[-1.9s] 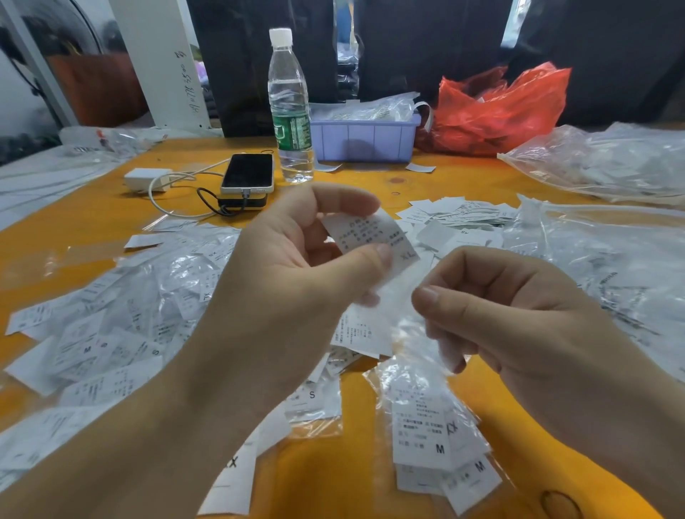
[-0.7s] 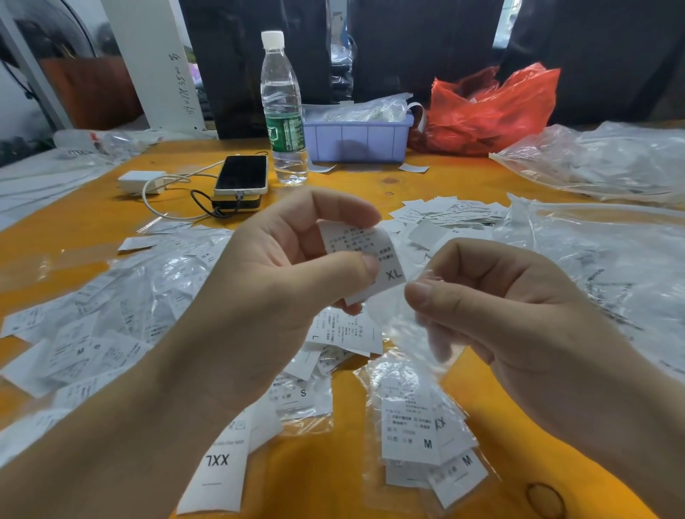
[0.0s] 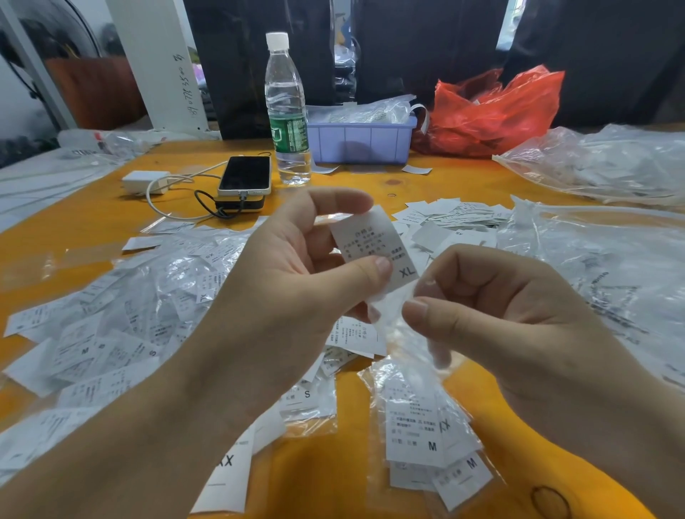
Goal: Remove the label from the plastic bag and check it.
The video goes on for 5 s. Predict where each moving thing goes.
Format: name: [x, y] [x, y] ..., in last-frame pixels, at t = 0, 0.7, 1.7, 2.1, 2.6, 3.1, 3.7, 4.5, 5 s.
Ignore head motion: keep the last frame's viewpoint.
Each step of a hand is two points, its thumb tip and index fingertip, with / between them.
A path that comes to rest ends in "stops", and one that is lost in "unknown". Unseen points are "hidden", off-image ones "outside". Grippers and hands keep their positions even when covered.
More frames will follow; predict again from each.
white XL size label: [375, 251] [382, 258] [399, 263] [404, 265] [416, 243] [413, 244] [431, 232] [433, 249] [436, 252]
small transparent plastic bag: [413, 319] [421, 325] [420, 328] [430, 328] [432, 324] [427, 324] [421, 315] [377, 286] [381, 289]
left hand: [396, 272]/[386, 201] [408, 287]/[404, 248] [398, 255]/[406, 259] [401, 273]/[405, 257] [435, 320]/[447, 275] [425, 297]/[407, 294] [409, 283]/[417, 290] [384, 234]/[390, 251] [394, 254]/[400, 257]
right hand: [418, 317]/[415, 321] [427, 286]/[412, 310] [416, 284]/[416, 321] [428, 270]/[411, 301] [441, 260]/[416, 288] [432, 269]/[411, 293] [430, 274]/[412, 283] [441, 261]/[421, 254] [443, 265]/[422, 262]

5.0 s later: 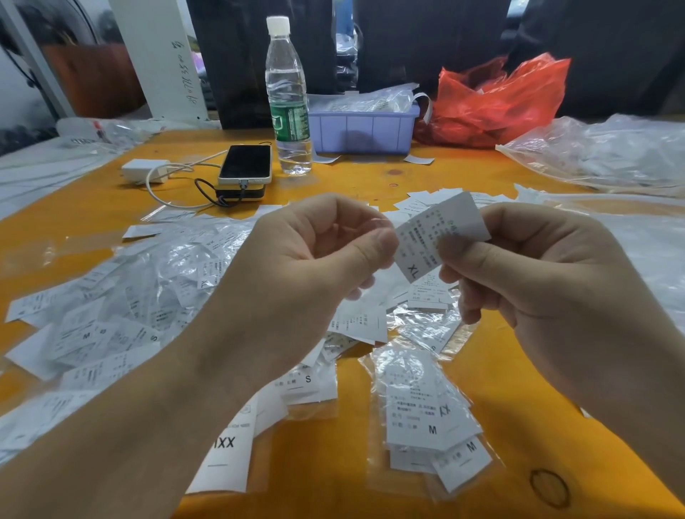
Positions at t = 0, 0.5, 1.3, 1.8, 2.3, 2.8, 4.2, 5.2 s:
white XL size label: [439, 235] [440, 239] [435, 260] [429, 269] [411, 274] [411, 258] [412, 248] [375, 265]
small transparent plastic bag: [383, 273] [381, 275] [378, 270] [382, 279] [387, 278] [401, 263] [404, 251] [381, 268]
left hand: [396, 237]/[402, 241] [403, 231]/[401, 246] [401, 257]/[399, 250] [424, 284]/[415, 251] [415, 265]/[405, 247] [398, 269]/[387, 227] [409, 257]/[418, 257] [432, 278]/[418, 271]
right hand: [446, 249]/[425, 245] [447, 254]/[427, 250] [429, 273]/[415, 259] [415, 286]/[402, 277] [419, 275]/[400, 267] [433, 255]/[414, 246] [450, 250]/[426, 243] [412, 290]/[399, 286]

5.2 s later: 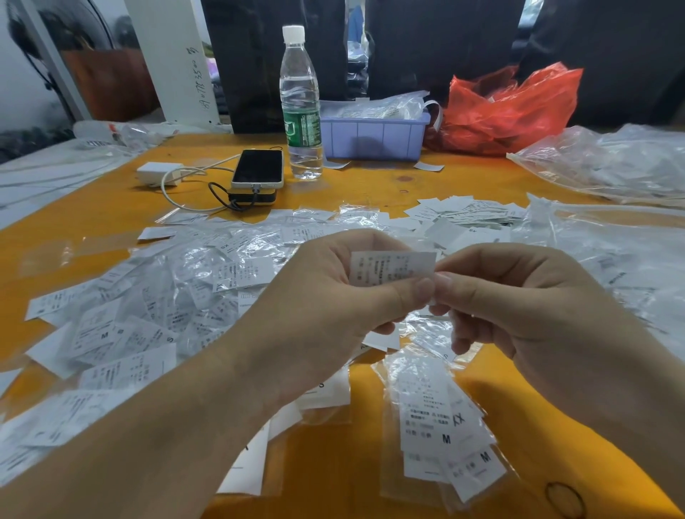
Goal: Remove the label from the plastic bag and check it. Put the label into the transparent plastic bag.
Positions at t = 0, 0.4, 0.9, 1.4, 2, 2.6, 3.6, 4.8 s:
white XL size label: [393, 274] [398, 269] [398, 271] [302, 265] hidden hidden hidden hidden
small transparent plastic bag: [398, 276] [400, 271] [400, 273] [305, 267] hidden hidden hidden hidden
white L size label: [380, 339] [380, 339] [380, 339] [380, 339] [373, 324] [407, 285] [616, 281] [431, 234]
left hand: [450, 288]/[435, 280] [407, 258]/[408, 271] [390, 260]/[391, 260] [291, 248]/[293, 222] [379, 324]/[373, 311] [401, 269]/[415, 283] [542, 277]/[561, 262] [425, 226]/[432, 217]
right hand: [430, 300]/[415, 295] [445, 289]/[431, 296] [437, 287]/[429, 307] [437, 290]/[433, 298] [427, 316]/[419, 298] [463, 288]/[441, 266] [684, 336]/[682, 335] [459, 268]/[433, 252]

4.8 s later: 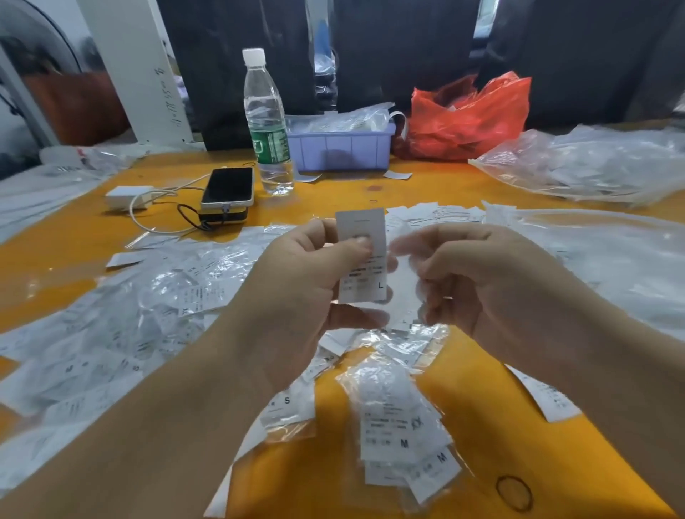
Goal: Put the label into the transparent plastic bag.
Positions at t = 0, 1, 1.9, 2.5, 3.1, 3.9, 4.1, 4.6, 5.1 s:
white L size label: [362, 256] [364, 301] [358, 285] [341, 245] [359, 257] [360, 246] [368, 251] [385, 233] [405, 238]
small transparent plastic bag: [405, 287] [408, 266] [410, 287] [413, 300] [411, 317] [400, 320] [399, 322] [402, 312] hidden
left hand: [373, 242]/[381, 232] [381, 231]/[398, 288] [373, 243]/[392, 271] [373, 254]/[352, 194] [399, 263]/[373, 203] [399, 265]/[384, 216] [404, 272]/[392, 233] [397, 270]/[410, 273] [418, 303]/[406, 258]
right hand: [411, 278]/[384, 265] [426, 265]/[436, 283] [415, 300]/[417, 306] [401, 320]/[424, 319] [398, 320]/[405, 327] [391, 307]/[393, 325] [392, 297]/[407, 323] [396, 279]/[396, 296] [427, 262]/[413, 280]

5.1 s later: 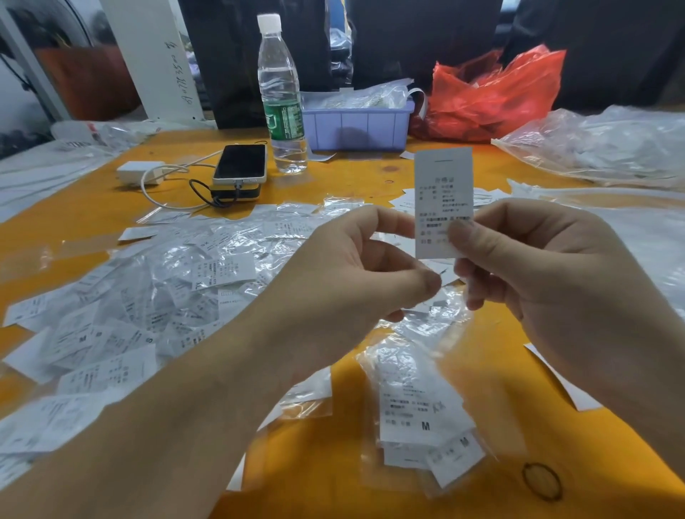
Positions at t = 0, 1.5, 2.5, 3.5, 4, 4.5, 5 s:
white L size label: [443, 203] [434, 244] [449, 202] [467, 189] [477, 183] [465, 192] [465, 193]
left hand: [445, 280]/[433, 233] [467, 337]/[445, 324] [409, 234]/[407, 243] [401, 239]/[387, 204] [350, 229]/[354, 233] [334, 255]/[355, 249] [375, 264]/[359, 252]
right hand: [462, 234]/[442, 255] [445, 255]/[454, 275] [458, 235]/[454, 240] [477, 216]/[465, 220] [482, 211]/[475, 216] [473, 219]/[466, 224] [473, 219]/[463, 225]

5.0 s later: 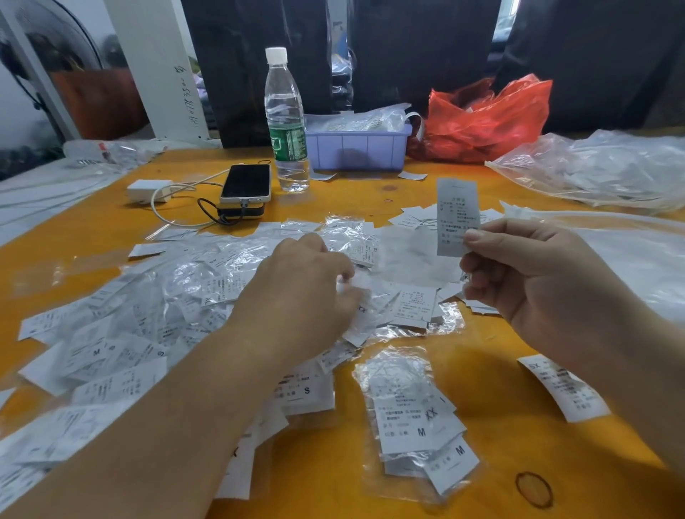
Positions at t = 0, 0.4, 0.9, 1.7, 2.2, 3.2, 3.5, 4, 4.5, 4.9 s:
white L size label: [458, 217] [443, 223] [424, 241] [433, 235] [422, 251] [438, 223] [451, 212] [462, 209] [448, 232] [471, 218]
small transparent plastic bag: hidden [380, 238] [388, 274] [398, 272] [405, 301] [393, 298] [395, 296] [367, 254] [389, 237] [378, 229]
left hand: [375, 281]/[360, 270] [415, 240]/[423, 249] [428, 265]/[409, 284] [415, 280]/[398, 252] [414, 285]/[432, 291] [449, 293]/[423, 291] [449, 296]/[420, 290] [390, 226]/[368, 238] [386, 236]/[372, 222] [382, 230]/[361, 219]
right hand: [465, 241]/[457, 246] [456, 255]/[443, 258] [439, 273]/[435, 278] [448, 261]/[455, 268] [423, 277]/[430, 291] [452, 258]/[440, 262] [458, 246]/[445, 252] [438, 262]/[439, 253] [444, 269]/[425, 255] [445, 270]/[435, 252]

